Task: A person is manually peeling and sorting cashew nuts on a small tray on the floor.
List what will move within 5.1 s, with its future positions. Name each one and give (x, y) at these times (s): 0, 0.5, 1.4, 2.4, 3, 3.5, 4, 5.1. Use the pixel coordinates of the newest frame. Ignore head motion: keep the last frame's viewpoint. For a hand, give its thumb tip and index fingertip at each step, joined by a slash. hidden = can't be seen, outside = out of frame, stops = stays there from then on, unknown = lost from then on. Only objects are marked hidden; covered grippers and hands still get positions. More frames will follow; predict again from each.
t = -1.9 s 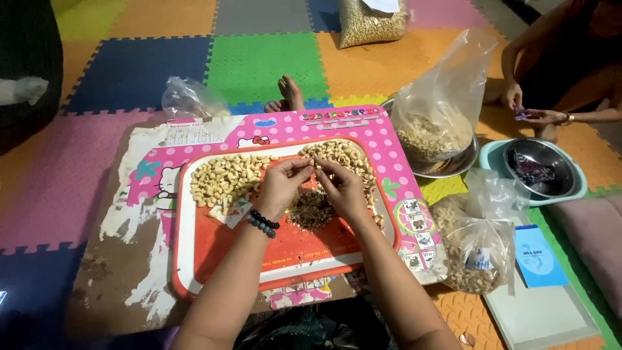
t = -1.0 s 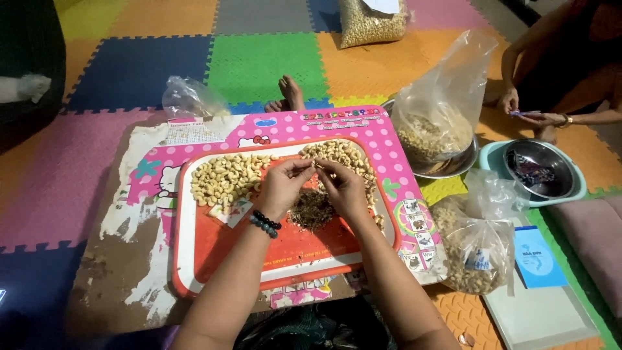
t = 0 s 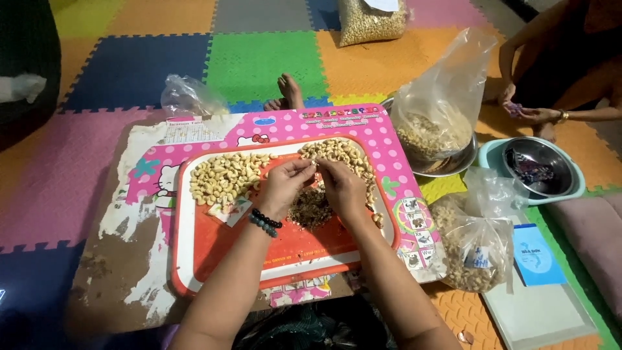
left hand: (314, 166)/(310, 162) (307, 164)/(307, 157) (305, 160)/(309, 162) stops

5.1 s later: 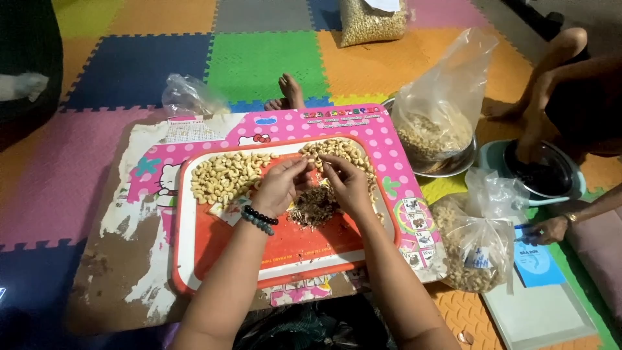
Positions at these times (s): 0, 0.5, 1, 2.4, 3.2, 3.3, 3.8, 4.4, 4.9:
left hand: (305, 157)/(309, 159) (305, 155)/(305, 161) (306, 158)/(307, 157) (315, 168)/(311, 163) (308, 168)/(310, 161) (309, 170)/(309, 164) (310, 172)/(305, 165) (284, 161)/(284, 157) (293, 165)/(285, 154)
right hand: (325, 165)/(321, 155) (317, 171)/(313, 162) (320, 171)/(315, 161) (315, 171)/(312, 160) (319, 171)/(318, 157) (318, 173)/(315, 160) (315, 175)/(312, 160) (348, 155)/(350, 141) (323, 161)/(324, 142)

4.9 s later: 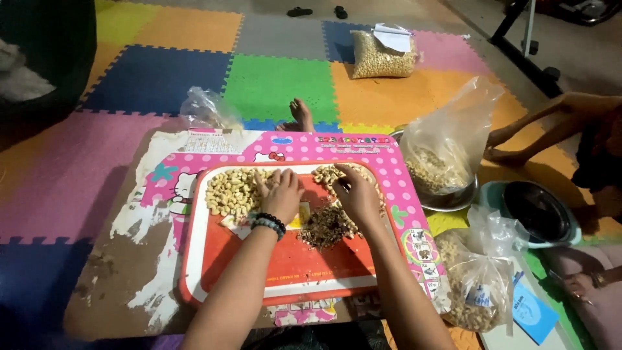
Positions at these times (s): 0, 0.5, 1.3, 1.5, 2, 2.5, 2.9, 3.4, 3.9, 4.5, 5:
left hand: (302, 187)/(294, 176) (295, 187)/(297, 178) (325, 190)/(324, 187) (329, 195)/(327, 190) (316, 183)/(319, 178) (315, 185)/(318, 178) (317, 186)/(318, 181) (316, 183)/(319, 183) (319, 191)/(320, 184) stops
right hand: (333, 185)/(334, 167) (310, 185)/(304, 173) (324, 195)/(338, 170) (329, 197)/(342, 169) (338, 188)/(333, 175) (326, 199)/(321, 187) (326, 201)/(321, 191) (328, 197)/(322, 187) (327, 197)/(323, 182) stops

